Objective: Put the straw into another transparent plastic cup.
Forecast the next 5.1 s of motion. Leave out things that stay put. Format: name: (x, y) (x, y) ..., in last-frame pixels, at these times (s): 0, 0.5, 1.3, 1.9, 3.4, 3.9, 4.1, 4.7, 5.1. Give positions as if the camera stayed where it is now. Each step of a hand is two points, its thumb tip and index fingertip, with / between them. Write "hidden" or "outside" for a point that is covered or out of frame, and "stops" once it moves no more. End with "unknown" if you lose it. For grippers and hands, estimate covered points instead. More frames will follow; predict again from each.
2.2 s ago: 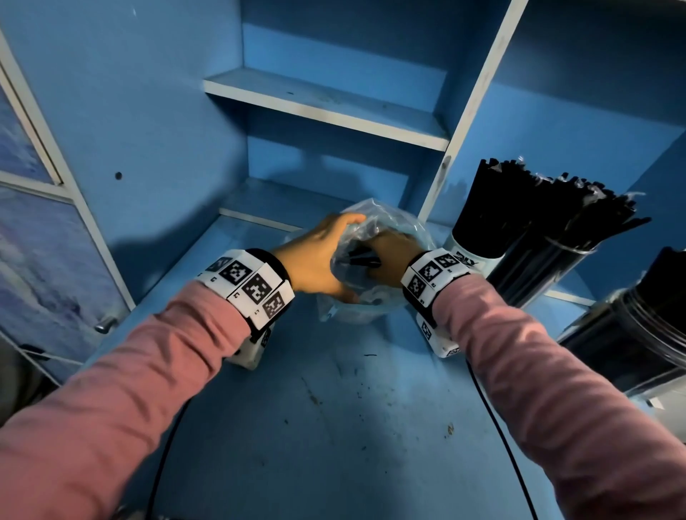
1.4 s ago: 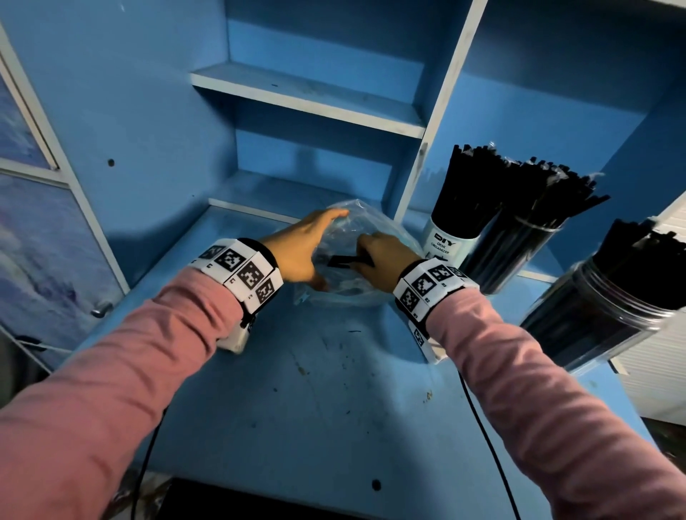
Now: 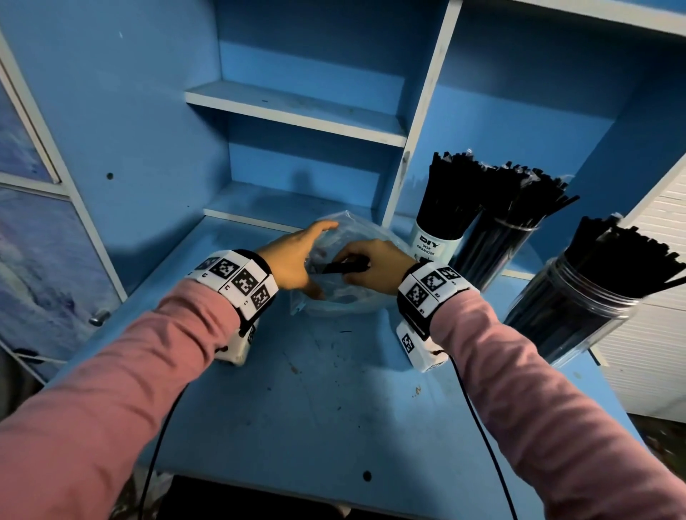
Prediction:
small bunch of black straws: (345, 266) (347, 256) (415, 261) (472, 283) (412, 247) (415, 246) (399, 222) (459, 255) (472, 286)
left hand: (327, 299)/(335, 223) (326, 292)/(327, 218) (387, 256)/(393, 223) (490, 271)/(476, 297) (438, 224)/(462, 234) (449, 227)/(479, 248) (421, 196)/(446, 219) (491, 234)/(493, 269) (479, 290)/(483, 294)
right hand: (346, 276)/(335, 260) (355, 259)/(346, 249) (462, 244)/(450, 236) (510, 205)/(494, 194) (442, 307)/(435, 306) (427, 303)/(436, 308) (446, 313)/(453, 319) (500, 212)/(518, 213) (462, 243)/(465, 203)

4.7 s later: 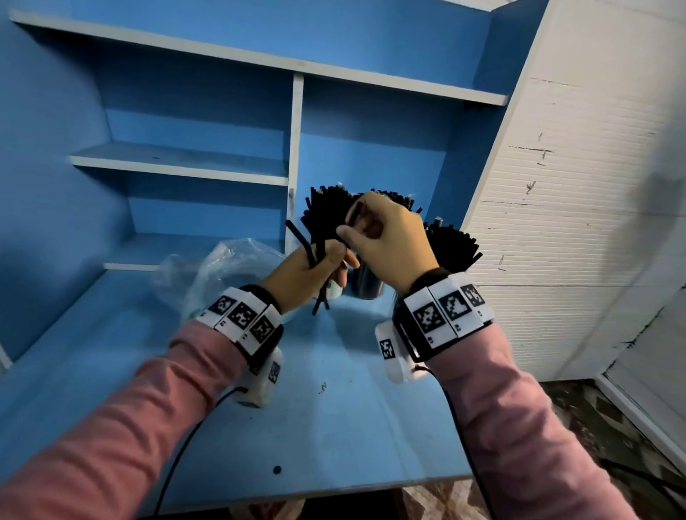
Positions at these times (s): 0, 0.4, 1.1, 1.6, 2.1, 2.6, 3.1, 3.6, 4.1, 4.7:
small bunch of black straws: (322, 263) (341, 286) (361, 275) (491, 175) (478, 186) (462, 209) hidden hidden hidden hidden
wide clear jar of black straws: (448, 268) (448, 268) (448, 268) (448, 268) (448, 268) (448, 268) (448, 268) (448, 268) (448, 268) (437, 292)
left hand: (343, 243)/(352, 269) (356, 291)/(357, 293) (383, 316)/(370, 309) (449, 302)/(408, 243) (447, 300)/(428, 245) (449, 301)/(425, 246) (452, 303)/(427, 250) (448, 302)/(427, 245) (446, 300)/(427, 250) (347, 245)/(305, 219)
right hand: (342, 226)/(352, 224) (315, 252)/(316, 223) (337, 277)/(356, 250) (459, 182)/(472, 194) (450, 198)/(473, 205) (440, 201)/(481, 146) (439, 226)/(436, 234) (438, 230)/(431, 218) (431, 253)/(474, 200) (426, 282)/(455, 253)

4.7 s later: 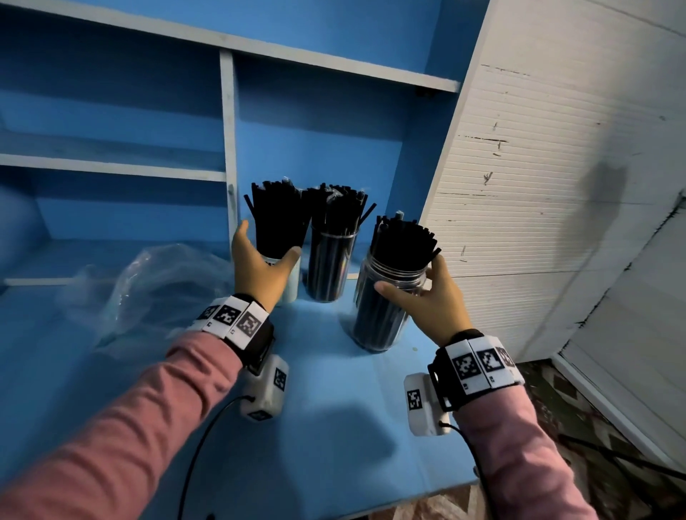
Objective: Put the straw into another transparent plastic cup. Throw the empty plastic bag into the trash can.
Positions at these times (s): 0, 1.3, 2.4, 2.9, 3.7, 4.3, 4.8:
clear plastic bag: (155, 295) (155, 295) (163, 271) (196, 281) (208, 265) (199, 264) (214, 286)
wide clear jar of black straws: (386, 300) (374, 255) stops
left hand: (295, 246)/(247, 219) (236, 232)/(233, 213) (196, 283)/(194, 251) (169, 276)/(169, 247) (196, 279)/(179, 222) (232, 292)/(217, 227) (227, 317)/(207, 221)
right hand: (380, 284)/(410, 251) (321, 268)/(333, 261) (189, 268)/(213, 233) (235, 274)/(230, 238) (257, 258)/(254, 216) (216, 272)/(217, 228) (237, 266)/(227, 248)

